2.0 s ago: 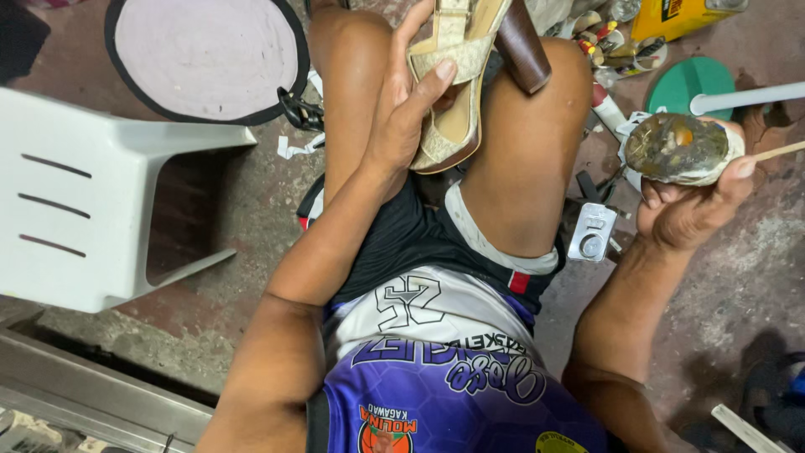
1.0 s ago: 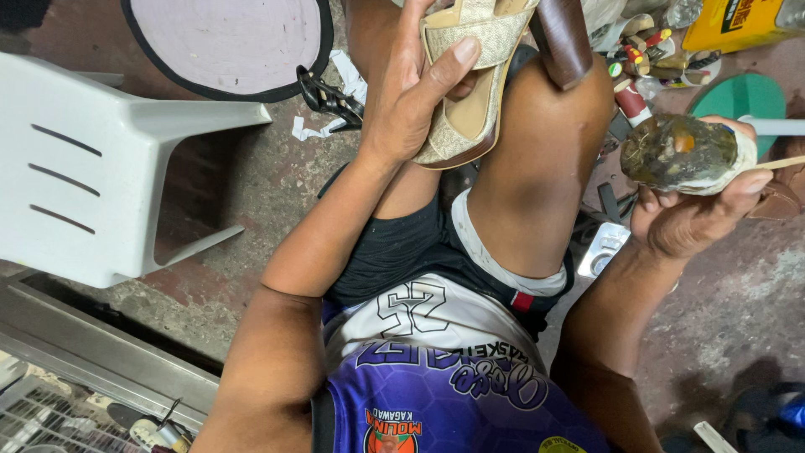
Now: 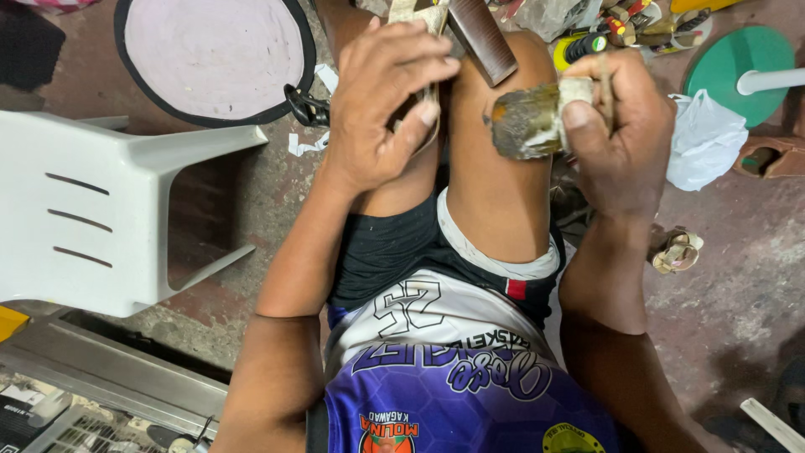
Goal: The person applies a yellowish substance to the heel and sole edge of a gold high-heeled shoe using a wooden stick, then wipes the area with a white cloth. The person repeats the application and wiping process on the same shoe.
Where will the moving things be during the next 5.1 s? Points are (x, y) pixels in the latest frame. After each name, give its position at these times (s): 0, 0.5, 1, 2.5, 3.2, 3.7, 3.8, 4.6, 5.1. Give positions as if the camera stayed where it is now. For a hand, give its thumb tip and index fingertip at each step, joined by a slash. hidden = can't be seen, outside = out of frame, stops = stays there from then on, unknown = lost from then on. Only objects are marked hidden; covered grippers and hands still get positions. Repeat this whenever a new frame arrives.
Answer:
gold high-heeled sandal: (434, 31) (433, 30) (450, 29) (423, 50) (315, 106) (300, 138) (316, 125) (330, 127) (311, 113)
glass jar of yellow glue: (528, 122) (475, 126) (460, 147) (546, 147) (443, 130) (426, 125) stops
thin wooden stick: (606, 94) (528, 109) hidden hidden (458, 139) (435, 163) (425, 159) (437, 153) (597, 109)
whitish jar lid: (576, 106) (512, 109) hidden hidden hidden hidden hidden hidden hidden
left hand: (436, 103)/(455, 61) (500, 169)/(469, 85) (471, 191)/(465, 101) (412, 47)/outside (323, 115)/(267, 76) (319, 162)/(256, 127) (331, 158)/(263, 125) (350, 154)/(273, 84) (334, 132)/(267, 84)
right hand: (576, 107)/(574, 98) (497, 108)/(515, 93) (686, 68)/(726, 45) (533, 185)/(607, 115) (441, 155)/(447, 101) (390, 199)/(401, 144) (380, 207)/(391, 138) (383, 198)/(397, 140) (611, 95)/(537, 127)

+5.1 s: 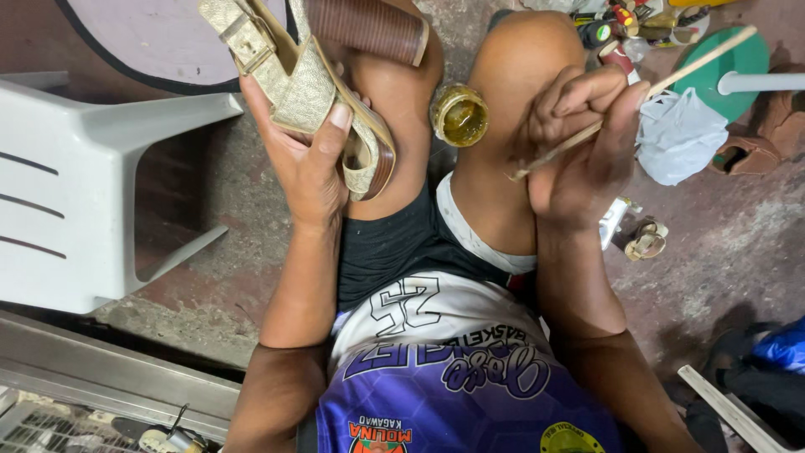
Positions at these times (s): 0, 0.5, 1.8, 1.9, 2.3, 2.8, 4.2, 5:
gold high-heeled sandal: (317, 86) (328, 120) (346, 109) (341, 112) (341, 104) (346, 111) (330, 111) (348, 121)
thin wooden stick: (635, 102) (610, 120) (471, 139) (468, 141) (475, 173) (595, 178) (448, 178) (451, 197)
left hand: (345, 110)/(264, 48) (352, 140)/(269, 74) (330, 135)/(359, 138) (323, 143)/(357, 140) (346, 127)/(357, 144) (318, 111)/(342, 129) (279, 184)/(280, 179) (305, 166)/(306, 172)
right hand: (652, 88)/(568, 118) (575, 120)/(570, 116) (428, 139)/(428, 139) (432, 137)/(429, 138) (434, 166)/(435, 147) (576, 170)/(556, 130) (427, 187)/(408, 170) (417, 201)/(397, 190)

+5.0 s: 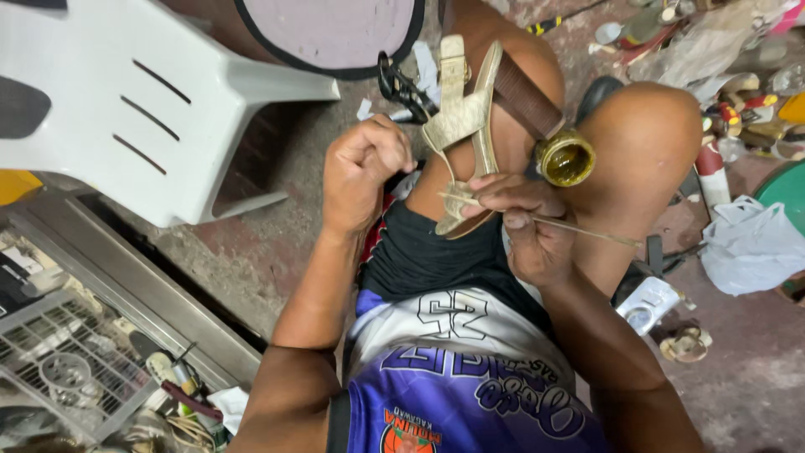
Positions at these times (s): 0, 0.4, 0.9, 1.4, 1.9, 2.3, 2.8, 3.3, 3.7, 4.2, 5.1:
gold high-heeled sandal: (472, 120) (474, 117) (436, 108) (423, 113) (438, 116) (461, 119) (451, 121) (449, 117) (453, 119) (460, 123) (462, 119)
thin wooden stick: (543, 219) (607, 212) (699, 215) (605, 179) (717, 219) (686, 299) (578, 238) (537, 233) (566, 263) (551, 236) (644, 297)
left hand: (411, 148)/(407, 154) (490, 131)/(450, 45) (447, 131)/(396, 53) (433, 139)/(375, 66) (450, 137)/(406, 70) (476, 147)/(427, 74) (471, 150)/(422, 77) (469, 147)/(422, 76) (475, 147)/(428, 77) (480, 154)/(434, 81) (481, 139)/(441, 76)
right hand: (510, 213)/(491, 196) (587, 208)/(561, 183) (673, 195)/(673, 187) (583, 163)/(592, 160) (740, 249)/(735, 215) (694, 305)/(657, 258) (546, 207)/(547, 192) (512, 207)/(519, 194) (537, 228)/(540, 215) (524, 198)/(527, 188) (608, 260)/(597, 234)

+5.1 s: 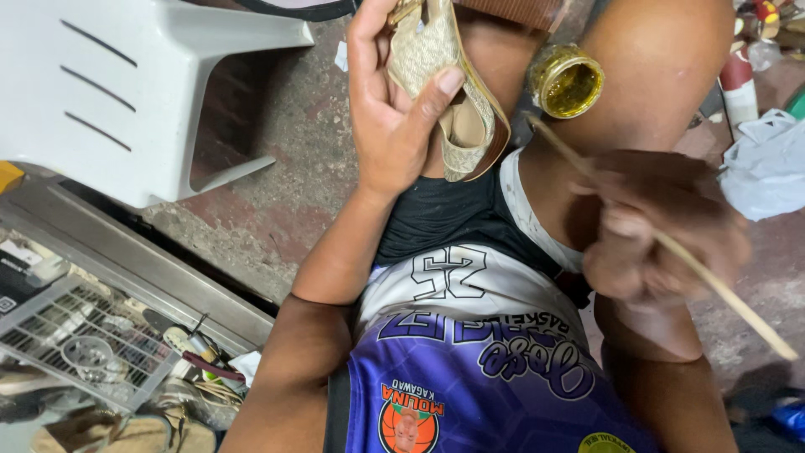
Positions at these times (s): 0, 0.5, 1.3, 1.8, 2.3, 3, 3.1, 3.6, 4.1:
gold high-heeled sandal: (434, 53) (419, 46) (423, 41) (422, 41) (434, 41) (420, 33) (409, 34) (415, 40) (432, 46)
thin wooden stick: (662, 237) (605, 114) (612, 186) (564, 174) (582, 179) (716, 212) (705, 160) (628, 86) (638, 179)
left hand: (459, 74)/(402, 1) (426, 55)/(397, 7) (443, 54)/outside (442, 53)/outside (460, 63)/outside (428, 41)/(400, 0) (414, 32)/outside (416, 27)/outside (457, 72)/outside
right hand: (615, 198)/(602, 169) (580, 122)/(588, 114) (573, 148)/(571, 135) (538, 145)/(543, 138) (552, 150)/(560, 133) (673, 171)/(665, 151) (682, 155)/(682, 137) (599, 92)/(603, 93) (603, 149)/(612, 121)

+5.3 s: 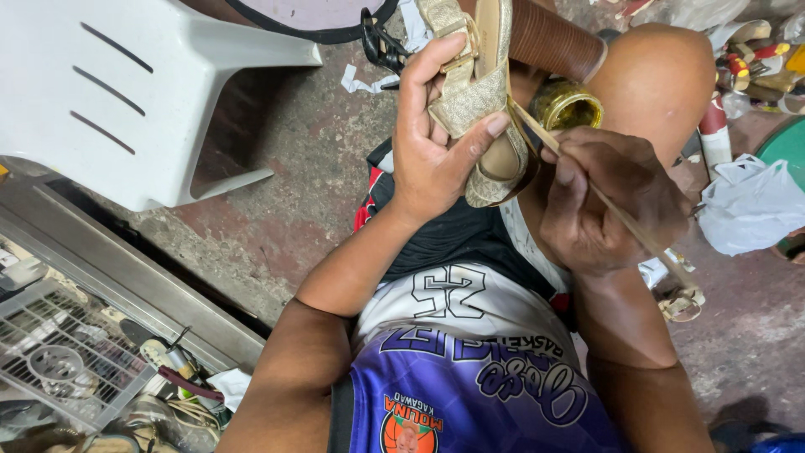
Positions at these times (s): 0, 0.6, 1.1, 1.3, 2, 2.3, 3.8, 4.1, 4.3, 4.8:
gold high-heeled sandal: (481, 93) (480, 93) (472, 89) (475, 89) (436, 96) (427, 94) (477, 90) (481, 94) (479, 94) (467, 91)
thin wooden stick: (601, 196) (597, 189) (559, 199) (567, 204) (614, 159) (664, 145) (576, 175) (581, 173) (576, 193) (632, 221)
left hand: (501, 122)/(453, 49) (499, 123)/(454, 50) (491, 118)/(449, 45) (494, 117)/(453, 46) (455, 123)/(404, 54) (448, 119)/(402, 52) (493, 122)/(453, 51) (499, 126)/(459, 53) (498, 125)/(455, 54) (478, 120)/(449, 41)
right hand: (564, 147)/(572, 141) (564, 150)/(572, 138) (535, 164)/(544, 158) (549, 180)/(559, 175) (595, 145)/(604, 135) (628, 130)/(634, 134) (541, 127)/(552, 128) (544, 121)/(558, 117) (539, 146)/(553, 140) (593, 192)/(600, 178)

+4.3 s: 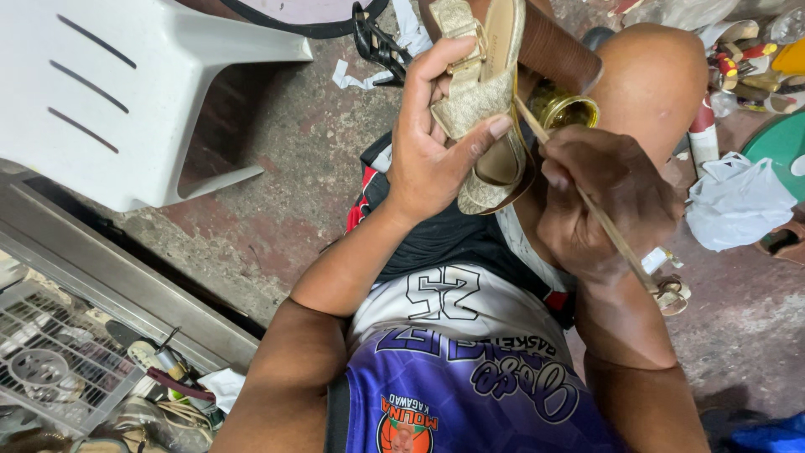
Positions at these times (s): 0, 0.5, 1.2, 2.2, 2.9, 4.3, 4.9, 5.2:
gold high-heeled sandal: (485, 93) (474, 91) (479, 102) (488, 109) (467, 104) (427, 78) (457, 92) (456, 96)
thin wooden stick: (586, 195) (644, 224) (571, 219) (580, 193) (557, 220) (606, 155) (632, 233) (594, 210)
left hand: (504, 125)/(462, 53) (485, 120)/(457, 39) (496, 130)/(463, 55) (514, 137)/(478, 70) (491, 131)/(449, 62) (433, 94)/(404, 26) (476, 118)/(432, 46) (479, 118)/(437, 49)
right hand: (549, 147)/(564, 142) (605, 194)/(612, 180) (542, 180)/(546, 173) (560, 155)/(551, 145) (525, 175)/(523, 173) (586, 144)/(603, 133) (594, 213)/(612, 183) (544, 180)/(566, 163)

